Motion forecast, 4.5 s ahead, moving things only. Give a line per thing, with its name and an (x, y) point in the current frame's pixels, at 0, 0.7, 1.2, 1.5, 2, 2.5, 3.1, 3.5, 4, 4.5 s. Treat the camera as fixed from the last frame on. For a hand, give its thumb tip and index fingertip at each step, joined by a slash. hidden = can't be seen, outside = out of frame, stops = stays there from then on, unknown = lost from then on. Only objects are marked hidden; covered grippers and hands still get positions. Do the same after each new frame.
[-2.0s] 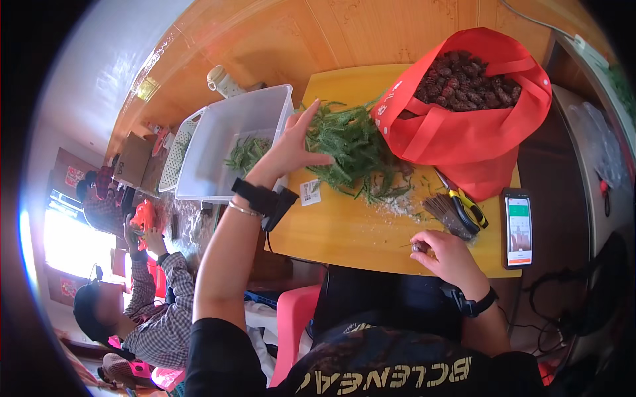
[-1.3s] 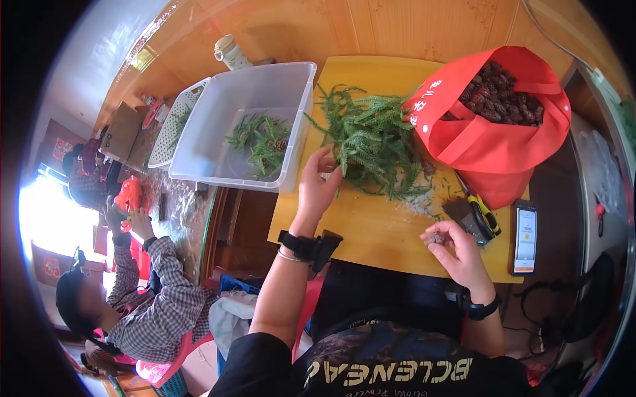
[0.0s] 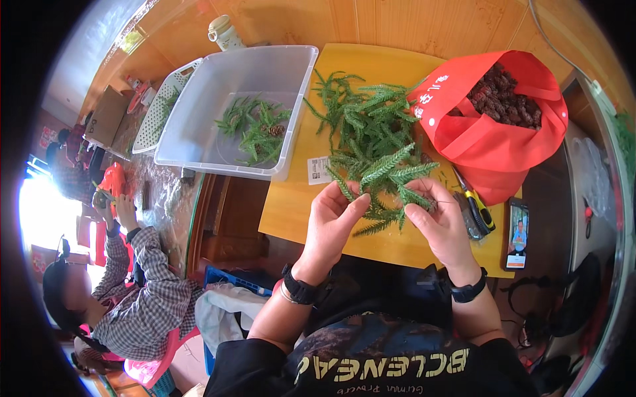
small brown pine cone with wire: (430, 205) (436, 207) (436, 214) (438, 223) (439, 224) (435, 221) (439, 235) (439, 239) (433, 232) (430, 228)
green artificial pine sprig: (383, 185) (391, 191) (392, 196) (393, 210) (390, 219) (387, 228) (385, 232) (386, 231) (388, 241) (385, 243)
left hand: (367, 196)/(363, 190) (366, 199)/(359, 186) (386, 216)/(349, 142) (386, 224)/(386, 205) (379, 218)/(381, 205) (382, 227)/(382, 215) (380, 253)/(372, 250) (378, 255)/(363, 257) (373, 230)/(375, 226) (379, 243)/(378, 230)
right hand: (406, 207)/(407, 188) (414, 208)/(412, 195) (416, 217)/(417, 206) (416, 227)/(415, 222) (405, 234)/(413, 214) (408, 226)/(415, 219) (408, 238)/(418, 234) (411, 239)/(419, 240) (407, 236)/(413, 231) (403, 235)/(410, 229)

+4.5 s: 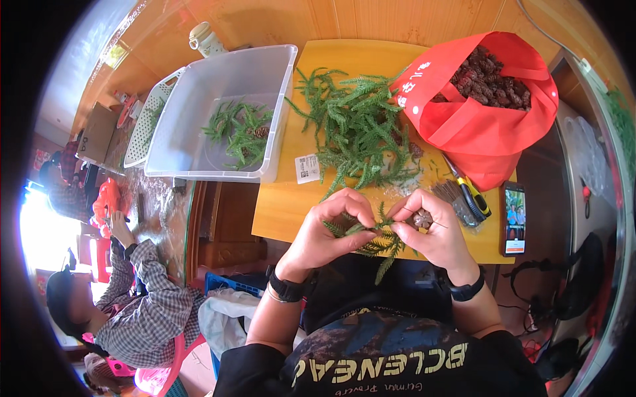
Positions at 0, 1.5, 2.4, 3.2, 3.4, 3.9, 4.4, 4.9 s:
small brown pine cone with wire: (422, 219) (404, 220) (393, 220) (394, 223) (394, 226) (392, 226) (367, 216) (362, 217)
green artificial pine sprig: (379, 237) (378, 220) (368, 224) (373, 228) (373, 231) (370, 233) (359, 211) (359, 208)
left hand: (372, 237)/(369, 224) (374, 215)/(372, 211) (377, 220)/(372, 212) (390, 233)/(377, 217) (390, 236)/(378, 220) (387, 238)/(375, 226) (363, 225)/(352, 216) (360, 225)/(347, 217)
right hand: (396, 228)/(402, 221) (394, 230)/(409, 210) (385, 233)/(384, 202) (389, 235)/(400, 210) (390, 238)/(399, 212) (393, 246)/(397, 213) (453, 292)/(453, 269) (546, 214)/(545, 200)

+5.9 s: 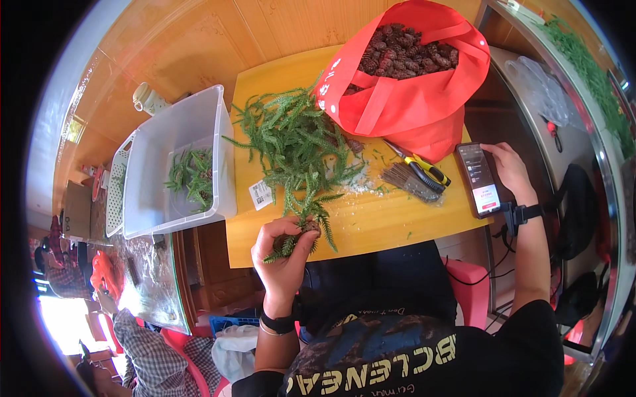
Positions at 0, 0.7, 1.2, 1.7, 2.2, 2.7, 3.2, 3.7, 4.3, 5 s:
small brown pine cone with wire: hidden hidden (302, 229) (282, 239) stops
green artificial pine sprig: hidden hidden (297, 221) (275, 234) (275, 231) stops
black smartphone: (478, 180) (478, 180) (477, 179) (473, 154) (474, 158) (472, 158) (470, 159) stops
right hand: (497, 155)/(486, 146) (505, 170)/(500, 157) (477, 177)/(492, 153) (463, 160)/(486, 137) (470, 171)/(484, 139) (468, 171)/(480, 137) (466, 174)/(480, 138) stops

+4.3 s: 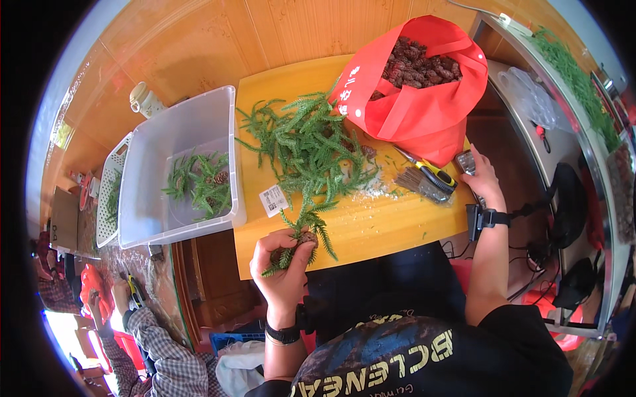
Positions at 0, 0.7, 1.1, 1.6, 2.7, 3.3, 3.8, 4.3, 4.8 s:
small brown pine cone with wire: (308, 239) (310, 239) (311, 238) (310, 239) (320, 240) (331, 222) (342, 203) (353, 200) (365, 198)
green artificial pine sprig: (303, 230) (304, 230) (305, 230) (304, 229) (318, 227) (325, 216) (336, 194) (345, 192) (355, 191)
black smartphone: (467, 166) (466, 165) (465, 165) (469, 170) (476, 184) (490, 124) hidden hidden hidden
left hand: (309, 244)/(290, 242) (310, 244)/(292, 242) (311, 246)/(292, 242) (311, 244)/(293, 243) (318, 245)/(300, 242) (327, 233)/(313, 229) (346, 212)/(331, 207) unknown
right hand: (463, 177)/(473, 144) (465, 179)/(475, 145) (465, 179)/(473, 146) (465, 180)/(482, 148) (489, 205)/(498, 182) (490, 144)/(502, 120) (432, 73)/(429, 61) (427, 76)/(424, 66) (479, 128)/(474, 122)

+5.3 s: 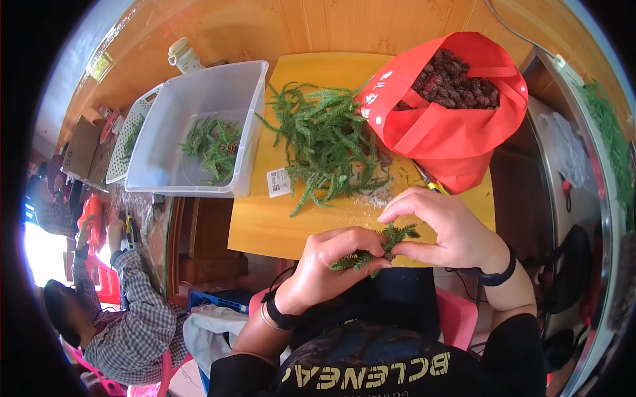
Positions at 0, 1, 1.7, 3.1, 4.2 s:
green artificial pine sprig: (383, 246) (368, 253) (372, 258) stops
left hand: (384, 266)/(376, 252) (381, 271)/(372, 261) (380, 269)/(369, 255) (378, 261)/(367, 248) (377, 255)/(363, 245)
right hand: (399, 258)/(385, 218) (390, 263)/(393, 247) (389, 261)/(389, 243) (389, 251)/(393, 240) (383, 245)/(386, 234)

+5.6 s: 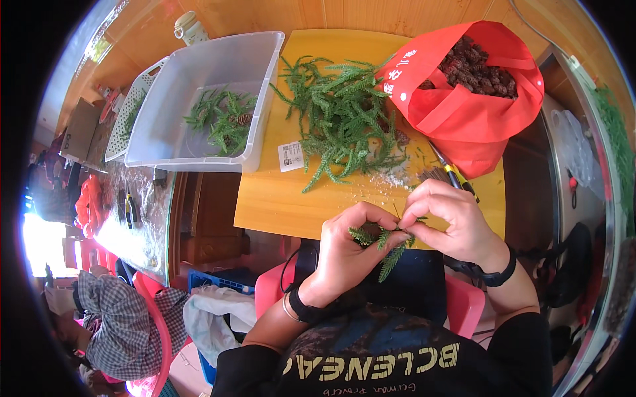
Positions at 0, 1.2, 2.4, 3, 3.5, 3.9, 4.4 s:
small brown pine cone with wire: hidden (418, 229) (416, 220) (413, 219) (413, 230) (403, 232) (393, 238)
green artificial pine sprig: (391, 241) (416, 232) (417, 223) (412, 225) (416, 234) (408, 238) (398, 245)
left hand: (400, 238)/(388, 226) (414, 239)/(401, 212) (419, 233)/(400, 208) (414, 228)/(398, 203) (414, 241)/(418, 208) (407, 243)/(407, 222) (396, 245)/(394, 230)
right hand: (411, 227)/(410, 222) (428, 215)/(426, 201) (439, 199)/(431, 195) (427, 208)/(428, 195) (424, 205)/(422, 202) (461, 203)/(468, 185) (452, 197)/(459, 173)

